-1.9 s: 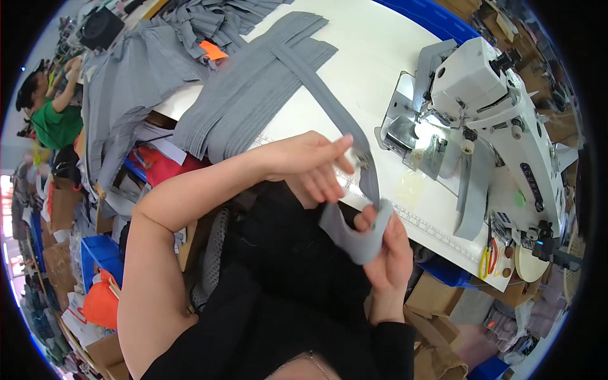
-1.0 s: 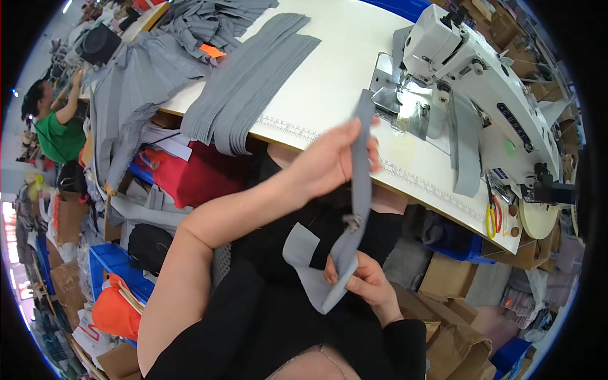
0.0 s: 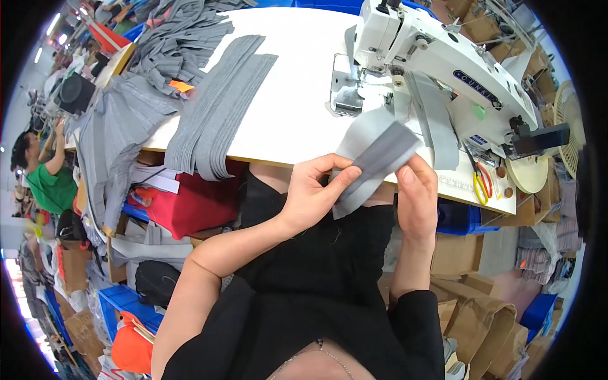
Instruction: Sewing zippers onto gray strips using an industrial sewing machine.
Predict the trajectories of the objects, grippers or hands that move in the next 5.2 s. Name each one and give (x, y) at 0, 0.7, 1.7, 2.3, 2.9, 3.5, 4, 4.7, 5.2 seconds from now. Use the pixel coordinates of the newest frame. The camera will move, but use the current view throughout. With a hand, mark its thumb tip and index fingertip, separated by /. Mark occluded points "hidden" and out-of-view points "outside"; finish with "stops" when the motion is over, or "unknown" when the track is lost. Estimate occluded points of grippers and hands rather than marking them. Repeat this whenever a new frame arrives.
gray zipper: (375, 163) (380, 156) (365, 156) (370, 163) (359, 150) (361, 145) (363, 136) (362, 139) (363, 142)
light gray lining strip: (366, 133) (357, 141) (393, 123) (392, 164) (376, 141) (378, 140) (376, 126) (376, 128) (377, 132)
left hand: (353, 173)/(355, 173) (365, 151)/(368, 142) (373, 145)/(378, 136) (377, 151)/(382, 148) (371, 142)/(376, 140) (354, 131)/(356, 112) (360, 149)/(367, 141) stops
right hand: (382, 170)/(381, 154) (382, 152)/(398, 122) (380, 141)/(384, 151) (389, 143)/(392, 134) (382, 135)/(383, 130) (373, 114)/(382, 117) (371, 101)/(378, 107) (368, 92)/(377, 98) (367, 92)/(376, 97)

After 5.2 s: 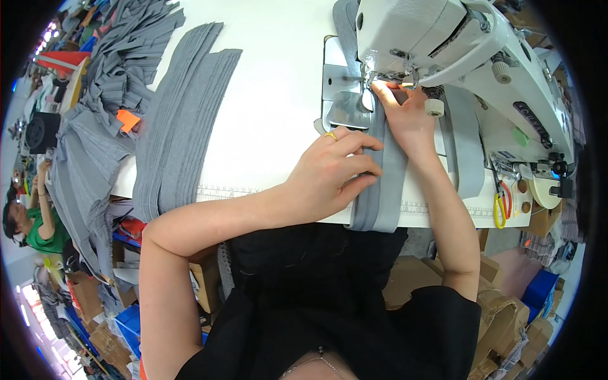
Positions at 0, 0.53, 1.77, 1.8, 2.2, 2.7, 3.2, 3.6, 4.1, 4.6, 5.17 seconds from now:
gray zipper: (371, 185) (370, 170) (367, 175) (367, 173) (368, 170) (365, 151) stops
light gray lining strip: (392, 176) (391, 179) (387, 192) (387, 191) (388, 179) (397, 163) stops
gray fabric strip with white backing: hidden hidden hidden hidden hidden (165, 130) (163, 134) (160, 129) (310, 149) (346, 195) (350, 224)
sewn gray zipper panel: (345, 28) (345, 28) outside outside hidden hidden hidden hidden hidden hidden hidden
left hand: (367, 183)/(373, 175) (337, 86)/(349, 75) (346, 15)/(346, 2) (343, 10)/outside (234, 22)/(225, 19) (185, 69)/(166, 69) (187, 78)/(169, 75) (175, 80)/(157, 78) (306, 114)/(319, 106) (345, 158)/(345, 151) (354, 166)/(357, 162)
right hand: (374, 86)/(385, 92) (375, 87)/(389, 90) (382, 112)/(391, 93) (380, 113)/(388, 93) (393, 107)/(402, 94) (413, 138)/(431, 113) (321, 179)/(332, 144) (311, 192)/(321, 156) (298, 209)/(291, 198) (353, 218)/(364, 192) (365, 186)/(381, 173)

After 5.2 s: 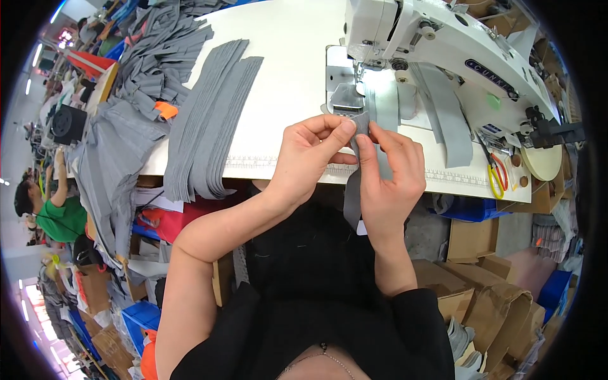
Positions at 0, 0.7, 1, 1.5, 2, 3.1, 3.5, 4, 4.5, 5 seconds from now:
gray zipper: (371, 106) (371, 106) (371, 106) (371, 106) (371, 106) (371, 106) (371, 106) (369, 118) stops
light gray lining strip: (387, 109) (387, 109) (387, 109) (387, 109) (387, 109) (387, 109) (387, 109) (384, 128) (385, 131) (384, 134)
gray fabric strip with white backing: (354, 180) (356, 161) (352, 156) (352, 158) (354, 164) (360, 157) stops
left hand: (351, 124)/(354, 124) (360, 124)/(361, 127) (356, 113)/(356, 119) (344, 92)/(345, 82) (349, 116)/(356, 99) (345, 119)/(355, 99) (348, 117)/(354, 95) (354, 117)/(353, 94) stops
right hand: (361, 140)/(372, 128) (361, 136)/(364, 141) (355, 140)/(355, 145) (352, 113)/(362, 105) (356, 123)/(370, 123) (367, 117)/(371, 112) (366, 111)/(372, 112) (373, 107)/(374, 97) (372, 112)/(371, 99) (376, 122)/(364, 103)

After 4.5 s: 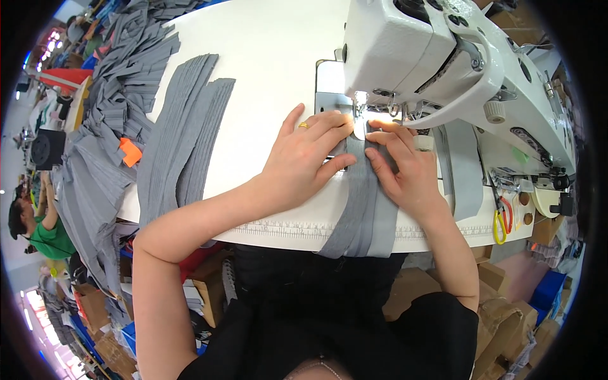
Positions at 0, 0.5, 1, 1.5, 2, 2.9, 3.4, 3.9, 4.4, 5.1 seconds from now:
gray zipper: (367, 204) (368, 203) (370, 202) (373, 198) (373, 209) (375, 211) (375, 214) (377, 212) (371, 212) (365, 206)
left hand: (350, 162)/(348, 131) (350, 163)/(346, 129) (346, 164)/(351, 131) (338, 163)/(346, 130) (342, 138)/(328, 114) (343, 116)/(335, 117) (342, 120)/(339, 114) (352, 171)/(348, 150) (357, 164)/(345, 143) (358, 163)/(347, 132)
right hand: (371, 153)/(371, 136) (375, 164)/(362, 143) (373, 164)/(363, 145) (374, 161)/(363, 148) (375, 158)/(364, 145) (372, 157)/(361, 143) (372, 160)/(362, 144) (372, 154)/(374, 145) (374, 155)/(377, 153) (373, 154)/(376, 152)

